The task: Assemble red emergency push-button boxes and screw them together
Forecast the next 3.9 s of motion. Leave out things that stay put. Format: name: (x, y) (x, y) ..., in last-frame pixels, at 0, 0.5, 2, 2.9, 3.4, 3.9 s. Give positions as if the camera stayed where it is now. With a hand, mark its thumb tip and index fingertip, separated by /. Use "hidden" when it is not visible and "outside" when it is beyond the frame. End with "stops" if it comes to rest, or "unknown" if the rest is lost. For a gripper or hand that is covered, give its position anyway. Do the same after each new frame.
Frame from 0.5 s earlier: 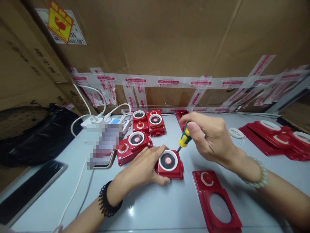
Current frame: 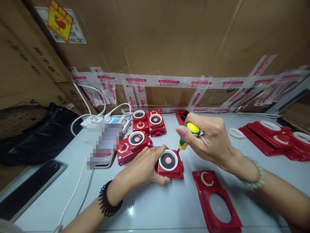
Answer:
right hand: (175, 127)/(187, 133) (173, 129)/(187, 132) (173, 130)/(187, 130) (175, 133)/(174, 120) (175, 137)/(184, 134) (182, 132)/(174, 122)

